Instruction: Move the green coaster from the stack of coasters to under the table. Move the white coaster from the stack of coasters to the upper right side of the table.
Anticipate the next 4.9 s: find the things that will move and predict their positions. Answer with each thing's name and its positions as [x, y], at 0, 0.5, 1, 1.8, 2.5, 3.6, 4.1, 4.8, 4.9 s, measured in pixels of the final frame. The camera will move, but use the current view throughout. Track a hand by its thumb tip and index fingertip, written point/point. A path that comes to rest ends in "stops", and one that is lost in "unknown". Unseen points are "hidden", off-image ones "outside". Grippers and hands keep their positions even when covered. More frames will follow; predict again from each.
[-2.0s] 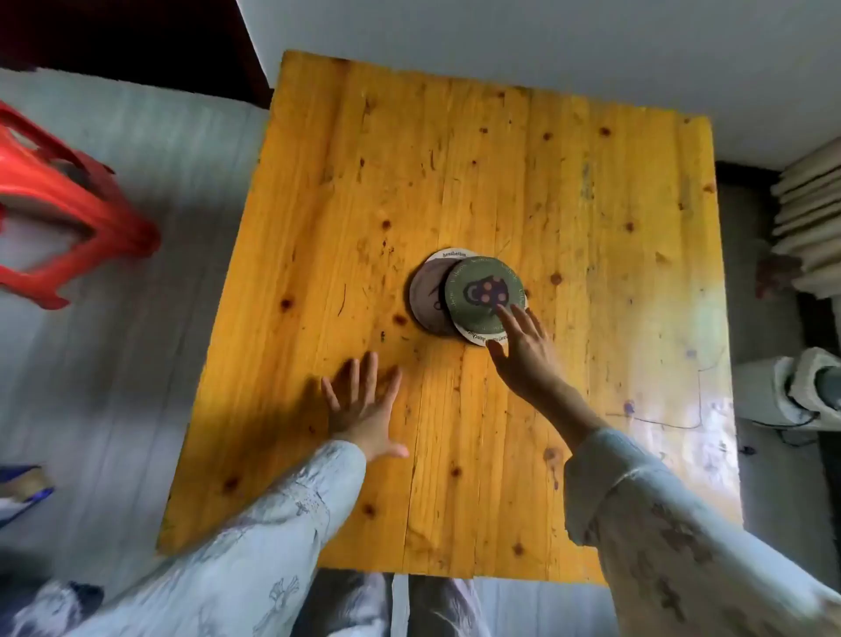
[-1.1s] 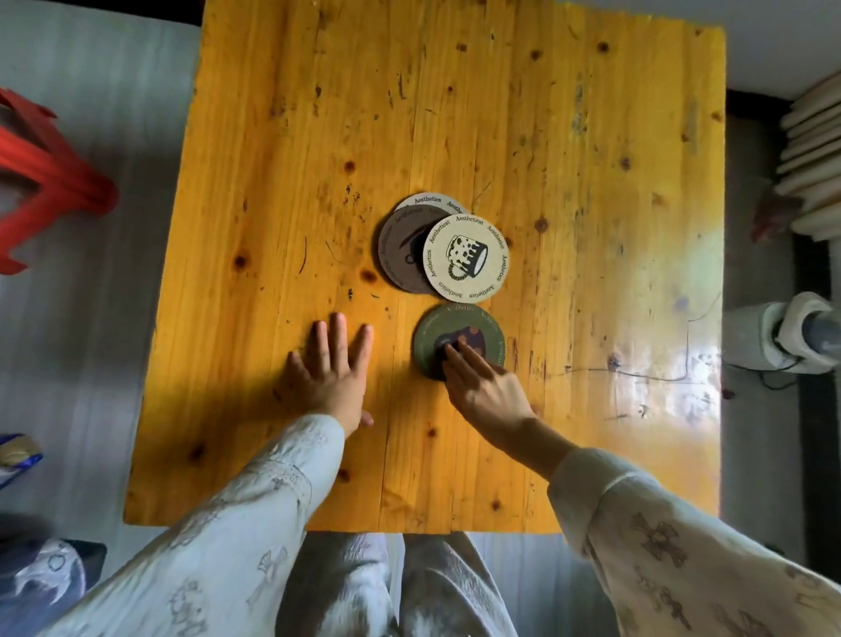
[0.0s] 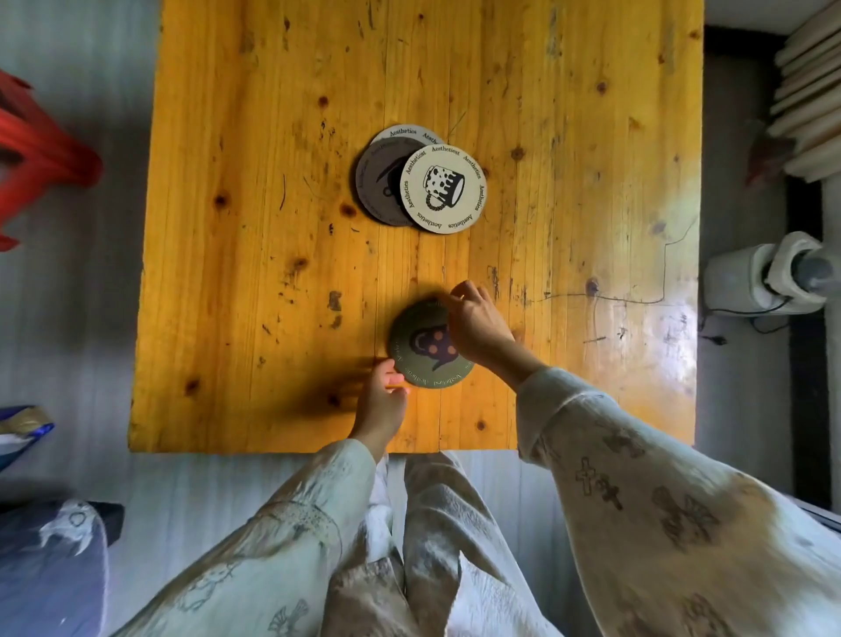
green teapot coaster: [432, 343] [434, 372] [436, 397] stops
white mug coaster: [443, 189] [443, 189] [443, 189] [443, 189] [446, 183] [572, 188] [595, 187] [649, 166] [653, 163]
left hand: [402, 389]/[396, 361] [390, 375]/[391, 344] [395, 396]/[411, 364] [410, 369]/[414, 340] [394, 317]/[395, 240] [590, 229]/[567, 174] [570, 213]/[577, 160] [626, 195]/[629, 159] [631, 193]/[633, 158]
right hand: [447, 320]/[437, 289] [481, 362]/[473, 345] [490, 402]/[477, 379] [483, 364]/[484, 362] [433, 228]/[433, 177] [609, 261]/[620, 230] stops

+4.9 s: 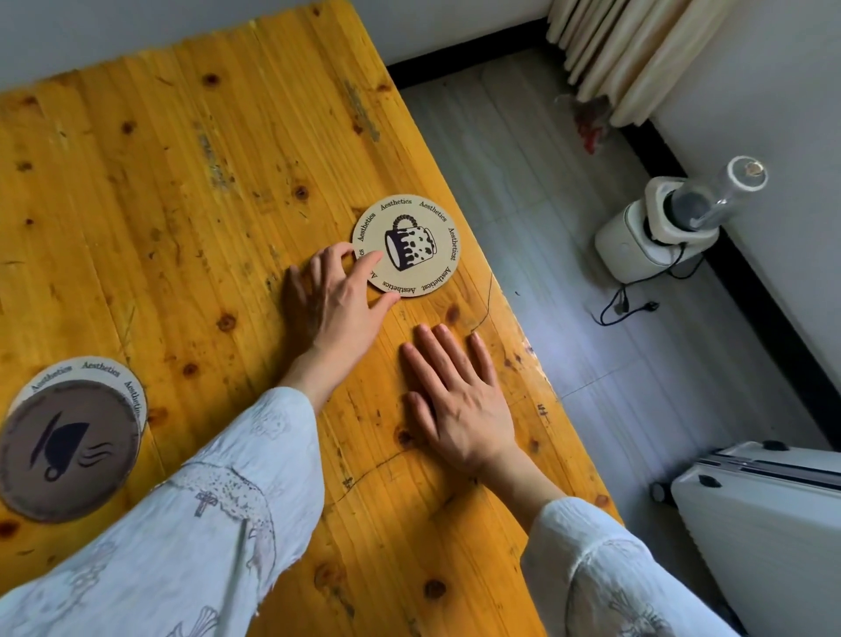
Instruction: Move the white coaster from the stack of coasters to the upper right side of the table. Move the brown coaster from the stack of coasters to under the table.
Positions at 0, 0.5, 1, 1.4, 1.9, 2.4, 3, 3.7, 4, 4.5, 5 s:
white mug coaster: [406, 244] [415, 234] [424, 230] stops
brown coffee cup coaster: [67, 450] [67, 450] [67, 450] [67, 450] [83, 436] outside outside hidden outside outside outside
left hand: [397, 292]/[378, 252] [408, 281]/[392, 242] [317, 366]/[316, 324] [134, 538]/[65, 484] [78, 598]/outside outside unknown
right hand: [409, 390]/[407, 339] [411, 388]/[409, 337] [427, 386]/[426, 336] [258, 466]/[259, 408] [127, 440]/[170, 416] [19, 515]/[19, 493] unknown

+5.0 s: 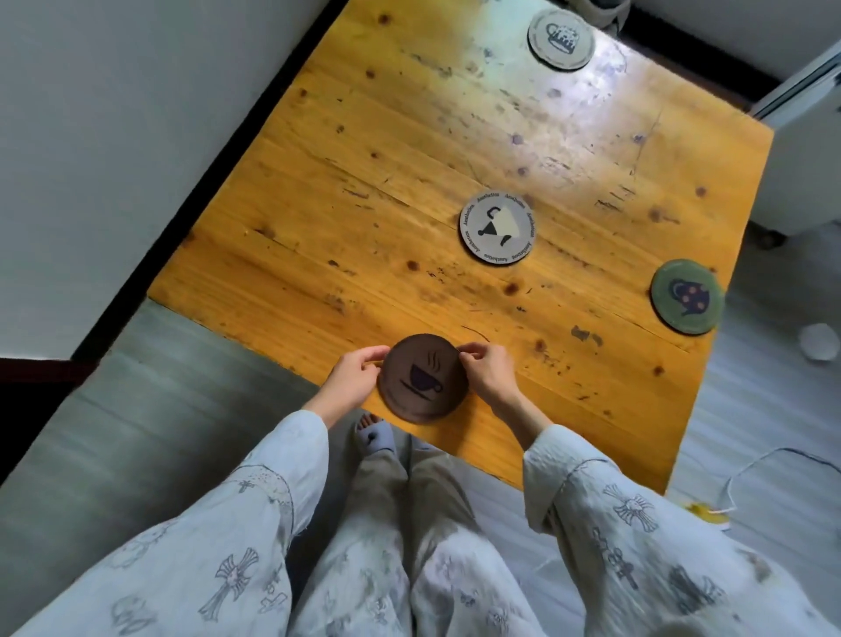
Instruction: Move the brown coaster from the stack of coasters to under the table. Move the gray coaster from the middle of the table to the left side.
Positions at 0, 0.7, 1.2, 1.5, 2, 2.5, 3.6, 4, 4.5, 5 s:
gray kettle coaster: [497, 227] [497, 227] [497, 227] [497, 227] [497, 227] [497, 227] [497, 227] [499, 229] [449, 209] [400, 180]
left hand: [371, 363]/[387, 346] [374, 379]/[387, 355] [380, 385]/[387, 358] [374, 375]/[375, 353] [181, 322]/[197, 301] outside [314, 131]/[352, 75] [324, 166]/[370, 97] stops
right hand: [464, 353]/[456, 351] [454, 363]/[458, 354] [447, 372]/[454, 359] [450, 354]/[449, 350] [255, 278]/[261, 291] [54, 188]/[75, 202] [422, 156]/[446, 157] [467, 183]/[535, 199] [434, 165]/[487, 178] [425, 166]/[451, 179]

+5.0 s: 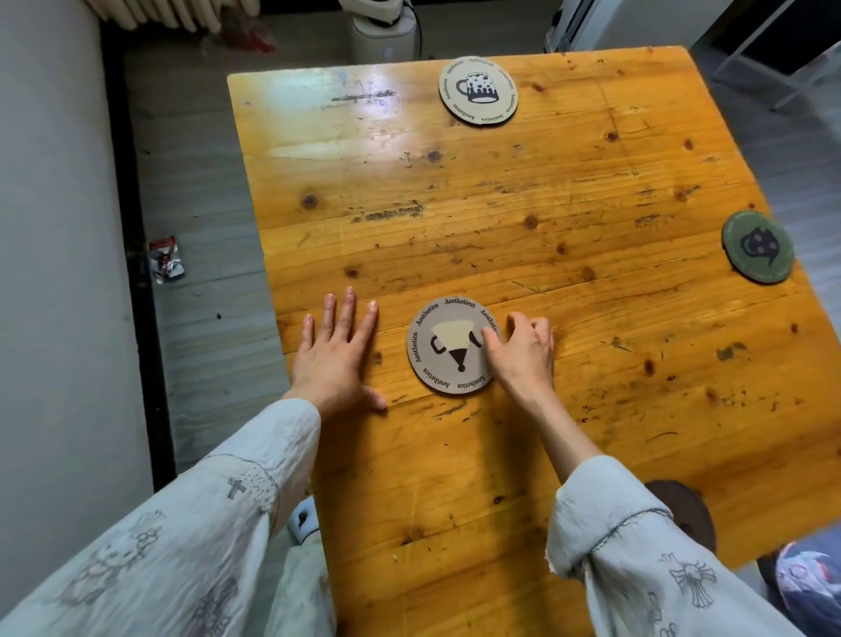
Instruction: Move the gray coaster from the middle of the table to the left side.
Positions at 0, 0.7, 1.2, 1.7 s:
gray kettle coaster: [453, 345] [388, 343] [367, 346] [345, 349]
left hand: [392, 405]/[372, 296] [370, 399]/[339, 307] [347, 387]/[312, 313] [329, 393]/[289, 323]
right hand: [487, 324]/[510, 311] [429, 310]/[434, 304] [394, 320]/[406, 306] [364, 321]/[381, 304]

